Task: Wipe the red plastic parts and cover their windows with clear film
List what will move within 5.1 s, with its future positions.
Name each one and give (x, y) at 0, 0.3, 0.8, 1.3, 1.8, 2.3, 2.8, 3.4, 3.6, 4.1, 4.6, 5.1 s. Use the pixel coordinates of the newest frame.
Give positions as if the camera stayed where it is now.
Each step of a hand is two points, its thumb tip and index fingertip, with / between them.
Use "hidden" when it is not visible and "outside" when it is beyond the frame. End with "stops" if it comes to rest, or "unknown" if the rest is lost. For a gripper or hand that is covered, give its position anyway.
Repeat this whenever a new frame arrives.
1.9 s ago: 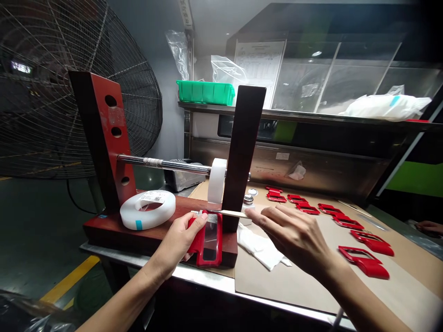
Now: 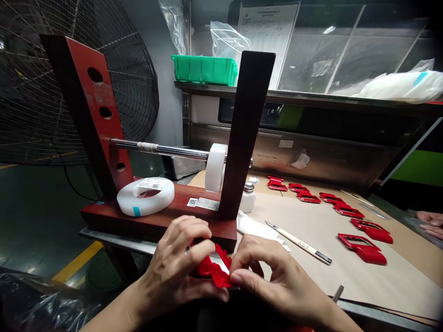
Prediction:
red plastic part with window: (215, 267) (210, 241) (191, 220) (189, 215) (203, 219) (207, 223) stops
left hand: (226, 295)/(217, 255) (193, 224)/(193, 214) (183, 207)/(182, 204) (180, 205)/(181, 201) (192, 204)/(195, 206) (207, 211)/(200, 209) (209, 213)/(198, 209) (212, 215)/(197, 209) (213, 216)/(197, 209) (211, 214)/(197, 208) (212, 214)/(196, 207) (201, 208)/(197, 211)
right hand: (231, 274)/(232, 282) (230, 262)/(224, 269) (228, 204)/(223, 213) (211, 196)/(216, 208) (209, 237)/(217, 252) (214, 253)/(219, 270) (215, 253)/(224, 272) (215, 253)/(222, 272) (214, 253)/(222, 270) (212, 252)/(221, 271) (221, 255)/(214, 249) (218, 266)/(203, 255)

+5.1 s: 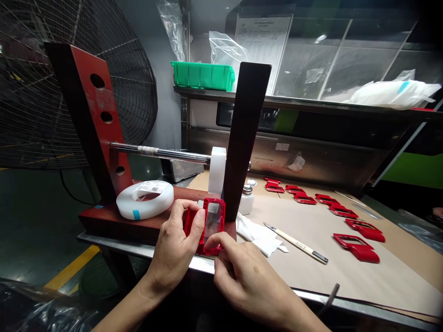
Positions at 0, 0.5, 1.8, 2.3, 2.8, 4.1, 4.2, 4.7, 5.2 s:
red plastic part with window: (208, 224) (208, 225) (207, 229) (206, 225) (206, 224) (203, 226) (204, 226) (194, 233) (203, 246)
cream-handled craft knife: (296, 243) (296, 243) (296, 243) (294, 241) (293, 239) (243, 207) (243, 207) (272, 218) (296, 242)
left hand: (202, 210)/(199, 214) (202, 209)/(199, 214) (191, 207)/(198, 212) (192, 205)/(198, 204) (215, 205)/(197, 213) (209, 206)/(195, 215) (209, 206)/(195, 215) (202, 211)/(185, 221) (196, 210)/(194, 231)
right hand: (220, 267)/(204, 256) (225, 261)/(215, 253) (232, 238)/(210, 207) (272, 228)/(265, 218) (293, 237)/(299, 244) (247, 208)/(241, 205) (246, 207)/(239, 204) (269, 220)/(265, 218) (291, 241)/(294, 242)

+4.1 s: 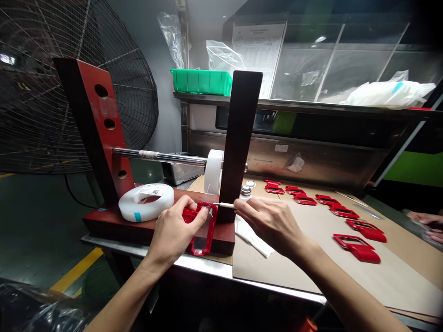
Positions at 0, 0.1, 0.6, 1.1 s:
red plastic part with window: (201, 227) (202, 227) (192, 234) (201, 246)
cream-handled craft knife: (239, 207) (239, 208) (268, 218) (294, 242)
left hand: (207, 207)/(194, 216) (206, 207)/(193, 216) (200, 212)/(184, 222) (194, 211)/(192, 232)
right hand: (244, 208)/(238, 206) (243, 208)/(236, 205) (265, 220)/(262, 219) (290, 242)/(293, 243)

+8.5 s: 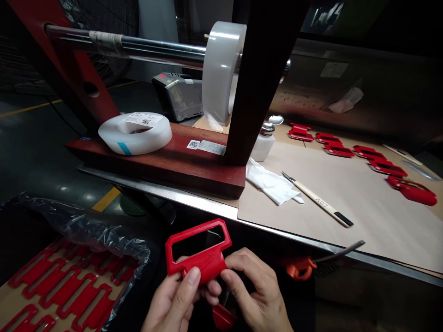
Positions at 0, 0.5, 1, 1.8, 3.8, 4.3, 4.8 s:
red plastic part with window: (199, 252) (183, 252) (167, 252) (179, 249) (169, 251) (174, 249) (158, 243)
white wiping cloth: (273, 184) (273, 184) (261, 170) (181, 302) hidden hidden (185, 317)
right hand: (227, 271)/(218, 274) (265, 182)/(270, 176) (267, 161)/(267, 159) (191, 310)/(178, 309) unknown

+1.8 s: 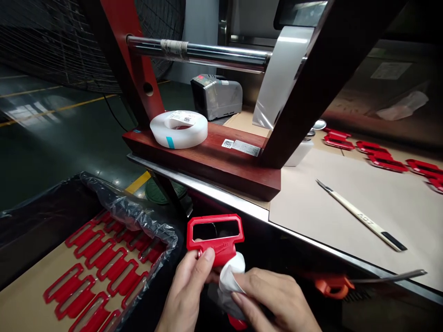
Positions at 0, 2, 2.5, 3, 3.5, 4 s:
red plastic part with window: (215, 238) (209, 237) (213, 237) (198, 229) (195, 225) (195, 225)
white wiping cloth: (230, 284) hidden hidden (218, 301) (219, 294) (228, 287)
left hand: (213, 249)/(217, 249) (216, 246)/(208, 279) (219, 246)/(215, 272) (202, 239)/(199, 266) (201, 237)/(198, 253) (203, 235)/(199, 247)

